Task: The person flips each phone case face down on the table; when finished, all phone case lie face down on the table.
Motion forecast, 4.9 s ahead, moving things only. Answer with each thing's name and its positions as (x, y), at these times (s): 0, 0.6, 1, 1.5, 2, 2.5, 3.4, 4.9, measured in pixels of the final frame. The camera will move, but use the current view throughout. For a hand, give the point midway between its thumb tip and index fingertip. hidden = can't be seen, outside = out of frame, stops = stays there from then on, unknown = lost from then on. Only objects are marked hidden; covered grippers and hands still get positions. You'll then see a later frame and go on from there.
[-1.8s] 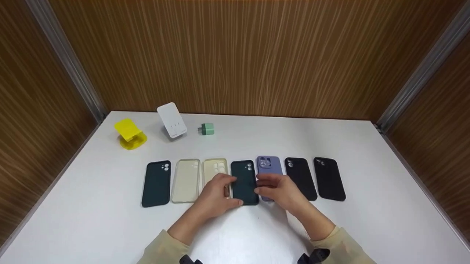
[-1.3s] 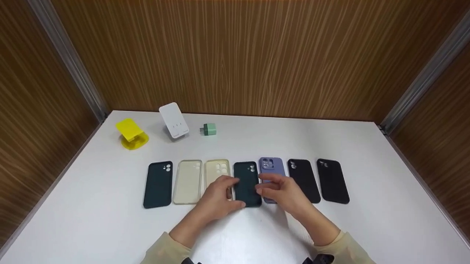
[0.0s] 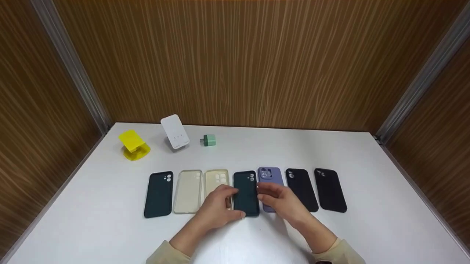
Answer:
dark green phone case: (246, 194) (246, 192) (247, 190) (245, 188) (245, 186) (244, 188) (246, 182) (244, 189)
left hand: (245, 200) (246, 199) (247, 199) (252, 198) (254, 191) (253, 189) (246, 180) (239, 190)

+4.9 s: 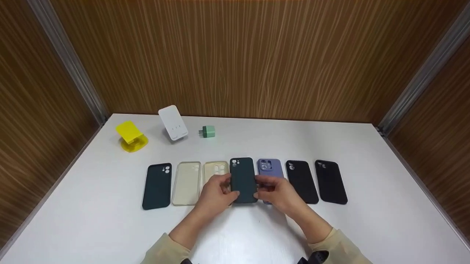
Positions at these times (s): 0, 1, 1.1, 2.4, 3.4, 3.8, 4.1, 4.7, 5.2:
left hand: (239, 182) (241, 186) (241, 186) (215, 187) (216, 192) (216, 192) (216, 193) (216, 193) (219, 191)
right hand: (259, 185) (261, 187) (262, 188) (238, 183) (232, 184) (233, 180) stops

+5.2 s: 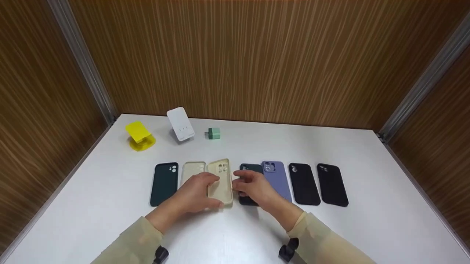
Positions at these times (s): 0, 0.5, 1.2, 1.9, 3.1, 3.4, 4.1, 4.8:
cream phone case with large camera cutout: (220, 183) (219, 182) (220, 181) (222, 180) (223, 175) (222, 174) (221, 175) (221, 180)
left hand: (224, 190) (229, 182) (231, 178) (230, 178) (220, 173) (218, 172) (215, 173) (215, 178)

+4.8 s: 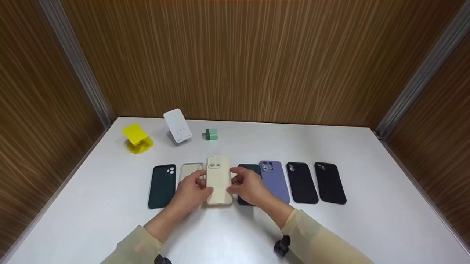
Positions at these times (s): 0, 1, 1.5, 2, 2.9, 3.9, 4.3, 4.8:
left hand: (213, 179) (215, 182) (213, 182) (192, 176) (192, 185) (188, 174) (190, 174) (194, 171)
right hand: (234, 178) (234, 181) (234, 180) (223, 178) (206, 183) (204, 191) (204, 186) (207, 166)

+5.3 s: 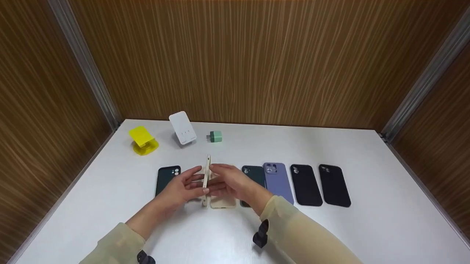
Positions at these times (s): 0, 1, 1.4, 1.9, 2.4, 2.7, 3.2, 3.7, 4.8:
off-white phone case: (206, 181) (208, 180) (204, 175) (197, 178) (196, 182) (195, 183) (195, 187) stops
left hand: (209, 175) (213, 177) (205, 173) (193, 169) (192, 170) (191, 171) (191, 174) stops
right hand: (214, 165) (215, 166) (214, 163) (210, 170) (211, 174) (210, 176) (210, 177) stops

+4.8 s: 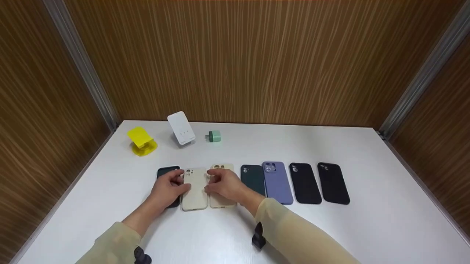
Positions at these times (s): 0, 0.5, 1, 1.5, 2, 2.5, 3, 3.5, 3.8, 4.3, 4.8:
dark green phone case: (167, 187) (167, 187) (167, 187) (166, 187) (166, 186) (166, 185) (168, 183) (175, 182) (178, 181) stops
left hand: (190, 176) (170, 170) (160, 177) (164, 177) (166, 174) (165, 172) (163, 170) (172, 167) (179, 171) (183, 176) (182, 176)
right hand: (209, 179) (198, 174) (183, 176) (182, 177) (183, 177) (182, 178) (183, 180) (181, 173) (183, 168) stops

